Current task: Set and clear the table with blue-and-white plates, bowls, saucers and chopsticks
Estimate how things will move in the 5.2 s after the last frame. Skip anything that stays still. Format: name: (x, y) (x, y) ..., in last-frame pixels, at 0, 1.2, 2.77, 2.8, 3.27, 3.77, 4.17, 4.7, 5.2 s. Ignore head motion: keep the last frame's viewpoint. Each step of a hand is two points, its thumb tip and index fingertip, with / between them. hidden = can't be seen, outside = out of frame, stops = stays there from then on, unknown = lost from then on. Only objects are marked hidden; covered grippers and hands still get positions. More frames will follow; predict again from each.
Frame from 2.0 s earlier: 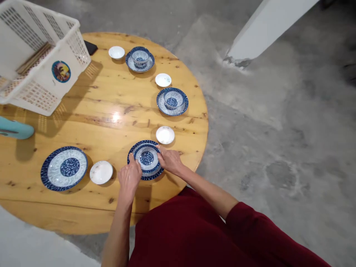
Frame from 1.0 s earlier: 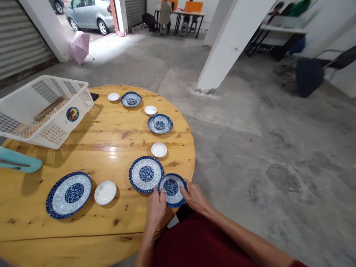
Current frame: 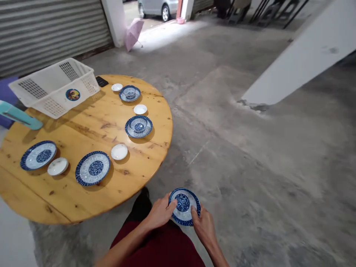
stacked blue-and-white bowls: (184, 206) (139, 123) (137, 127) (137, 128) (162, 129) (202, 111) (205, 97) (184, 82) (149, 75)
left hand: (175, 199)/(177, 200) (132, 126)/(130, 128) (130, 129)/(131, 130) (130, 129)/(130, 130) (155, 129)/(156, 128) (195, 110)/(195, 111) (201, 97)/(198, 98) (180, 81)/(180, 84) (145, 78)/(144, 82)
right hand: (192, 204)/(189, 204) (145, 117)/(146, 121) (142, 122)/(139, 123) (142, 122)/(139, 123) (165, 122)/(164, 128) (204, 107)/(202, 113) (206, 91)/(205, 98) (185, 80)/(186, 86) (150, 70)/(152, 73)

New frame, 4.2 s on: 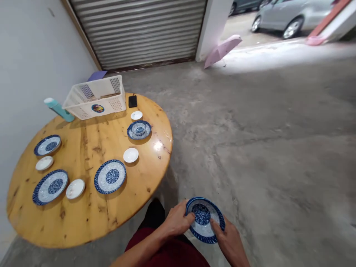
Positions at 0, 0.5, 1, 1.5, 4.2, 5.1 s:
stacked blue-and-white bowls: (205, 220) (198, 164) (159, 127) (138, 123) (188, 116) (184, 87)
left hand: (193, 215)/(197, 207) (189, 161)/(191, 161) (151, 129)/(151, 130) (132, 127)/(133, 130) (181, 115)/(179, 116) (180, 88)/(178, 90)
right hand: (211, 215)/(208, 216) (201, 162)/(201, 167) (163, 123)/(164, 126) (142, 120)/(143, 121) (192, 112)/(187, 114) unknown

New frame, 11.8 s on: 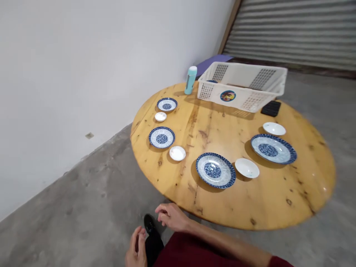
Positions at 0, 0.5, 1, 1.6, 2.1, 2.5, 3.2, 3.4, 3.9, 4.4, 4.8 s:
blue-and-white plate: (167, 105) (167, 105) (167, 105) (167, 105) (170, 101) (172, 99) (164, 136) (164, 137) (166, 137) (167, 137) (157, 137)
left hand: (140, 235)/(140, 229) (113, 191)/(118, 190) (126, 147)/(129, 150) (152, 103)/(152, 107) unknown
right hand: (161, 217)/(154, 215) (137, 195)/(134, 192) (145, 159)/(144, 159) (149, 145)/(151, 149) (146, 144)/(147, 149) (150, 142)/(152, 147) (163, 140)/(160, 142) (163, 143)/(159, 144) (166, 142)/(163, 146) (167, 139)/(168, 142) (155, 142)/(156, 142)

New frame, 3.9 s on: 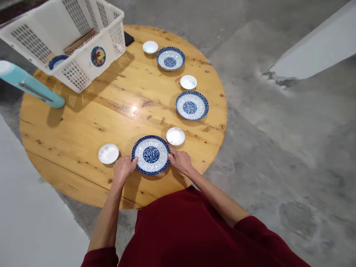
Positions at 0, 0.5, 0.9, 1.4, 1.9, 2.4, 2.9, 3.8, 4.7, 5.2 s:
blue-and-white plate: (151, 155) (149, 154) (151, 168) (167, 178) (246, 176) (247, 146) (212, 109) (191, 106) (187, 109) (189, 111)
left hand: (137, 158)/(133, 166) (137, 152)/(135, 154) (136, 167)/(138, 165) (154, 178)/(153, 175) (237, 173)/(231, 168) (238, 144)/(236, 148) (202, 112)/(204, 116) (187, 112)/(187, 113) (179, 112)/(174, 115) (189, 106)/(185, 113)
right hand: (169, 154)/(171, 158) (163, 152)/(165, 152) (168, 169)/(168, 168) (189, 180)/(187, 178) (278, 179)/(272, 179) (271, 141)/(265, 144) (229, 97)/(228, 101) (203, 91)/(196, 93) (197, 93)/(192, 91) (199, 98)/(198, 100)

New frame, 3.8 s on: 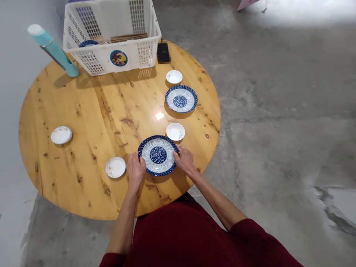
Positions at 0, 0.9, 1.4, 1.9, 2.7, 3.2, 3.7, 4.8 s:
blue-and-white plate: (159, 155) (154, 153) (154, 157) (166, 181) (279, 200) (279, 164) (257, 116) (189, 93)
left hand: (139, 158)/(141, 158) (136, 151)/(134, 150) (143, 155)/(143, 156) (157, 176)/(157, 170) (269, 192)/(255, 181) (266, 152)/(258, 154) (242, 111)/(240, 115) (184, 103)/(183, 104)
right hand: (175, 152)/(173, 147) (168, 149)/(170, 143) (169, 155)/(169, 155) (184, 181)/(183, 180) (304, 205)/(286, 196) (296, 163)/(281, 161) (268, 110)/(258, 113) (193, 80)/(190, 84)

